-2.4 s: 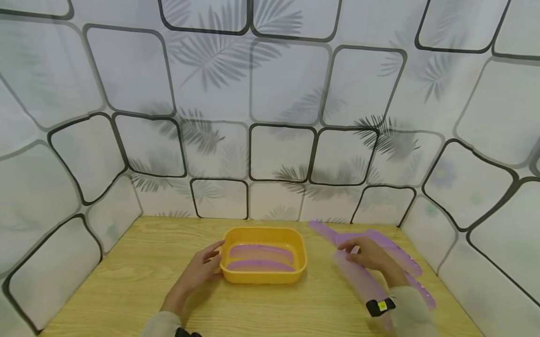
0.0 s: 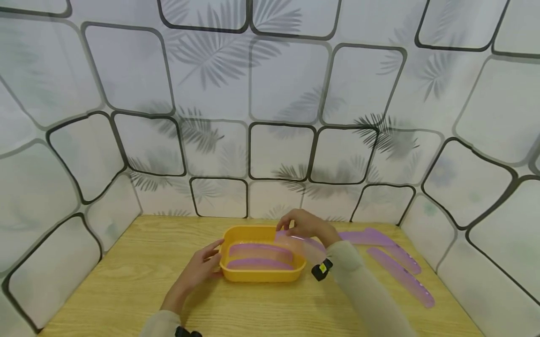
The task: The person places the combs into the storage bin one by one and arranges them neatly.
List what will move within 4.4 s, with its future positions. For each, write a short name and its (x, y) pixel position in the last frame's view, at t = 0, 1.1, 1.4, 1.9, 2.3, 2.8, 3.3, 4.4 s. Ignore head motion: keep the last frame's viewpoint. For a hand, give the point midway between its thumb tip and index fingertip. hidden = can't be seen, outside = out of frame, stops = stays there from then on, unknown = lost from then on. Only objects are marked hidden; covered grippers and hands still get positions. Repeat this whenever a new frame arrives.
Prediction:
translucent purple comb: (305, 250) (281, 249) (274, 248) (264, 250) (260, 254) (257, 259) (256, 261) (260, 265)
right hand: (280, 232) (257, 235) (251, 236) (239, 239) (236, 244) (236, 252) stops

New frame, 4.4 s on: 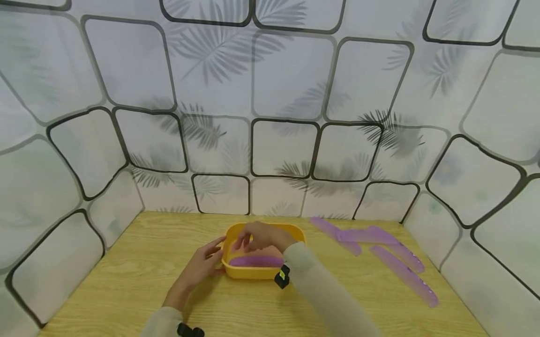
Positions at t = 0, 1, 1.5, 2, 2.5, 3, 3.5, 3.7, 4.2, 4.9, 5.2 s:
right hand: (241, 250) (280, 241) (298, 243) (315, 246) (331, 255) (344, 261) (348, 261) (353, 260) (362, 259) (376, 256) (383, 257)

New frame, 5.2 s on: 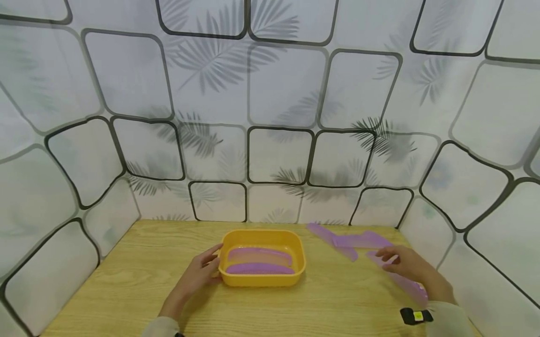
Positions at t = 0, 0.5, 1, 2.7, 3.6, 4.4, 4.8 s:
translucent purple comb: (404, 283) (404, 283) (401, 277) (396, 278) (391, 267) (381, 265) (377, 264)
right hand: (379, 261) (388, 263) (393, 267) (397, 272) (389, 258) (380, 256) (377, 256)

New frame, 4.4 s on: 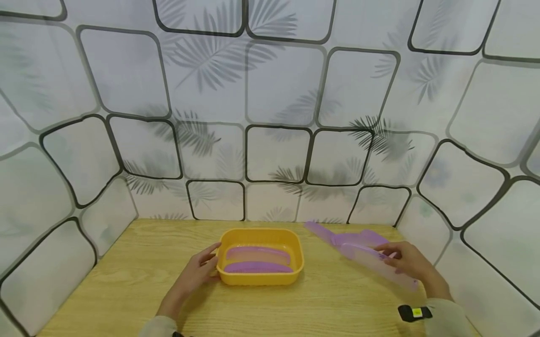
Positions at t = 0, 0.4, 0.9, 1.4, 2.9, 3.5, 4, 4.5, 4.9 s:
translucent purple comb: (379, 264) (376, 264) (371, 261) (362, 261) (332, 242) (319, 240) (309, 240) (301, 241) (293, 242)
right hand: (378, 255) (375, 255) (369, 253) (360, 252) (332, 232) (319, 229) (307, 230) (298, 231) (291, 231)

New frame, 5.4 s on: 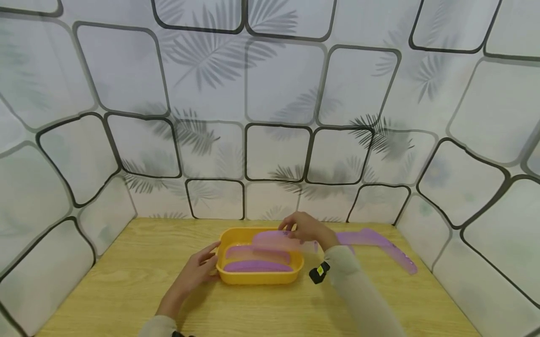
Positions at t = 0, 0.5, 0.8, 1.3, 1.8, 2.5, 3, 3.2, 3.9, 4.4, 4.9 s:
translucent purple comb: (285, 243) (278, 244) (274, 244) (268, 245) (261, 247) (259, 250) stops
right hand: (283, 233) (276, 234) (273, 235) (267, 236) (260, 238) (260, 242) (261, 243) (261, 243) (261, 245) (263, 242) (270, 232)

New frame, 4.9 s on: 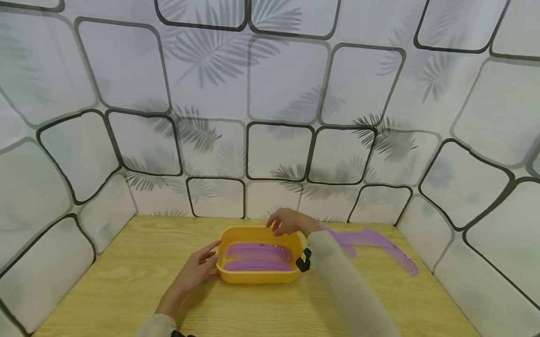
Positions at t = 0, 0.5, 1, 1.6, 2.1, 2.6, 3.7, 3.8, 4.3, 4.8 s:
right hand: (270, 232) (291, 223) (317, 224) (340, 227) (351, 230) (358, 233) (360, 238) (362, 238) (362, 237) (354, 231)

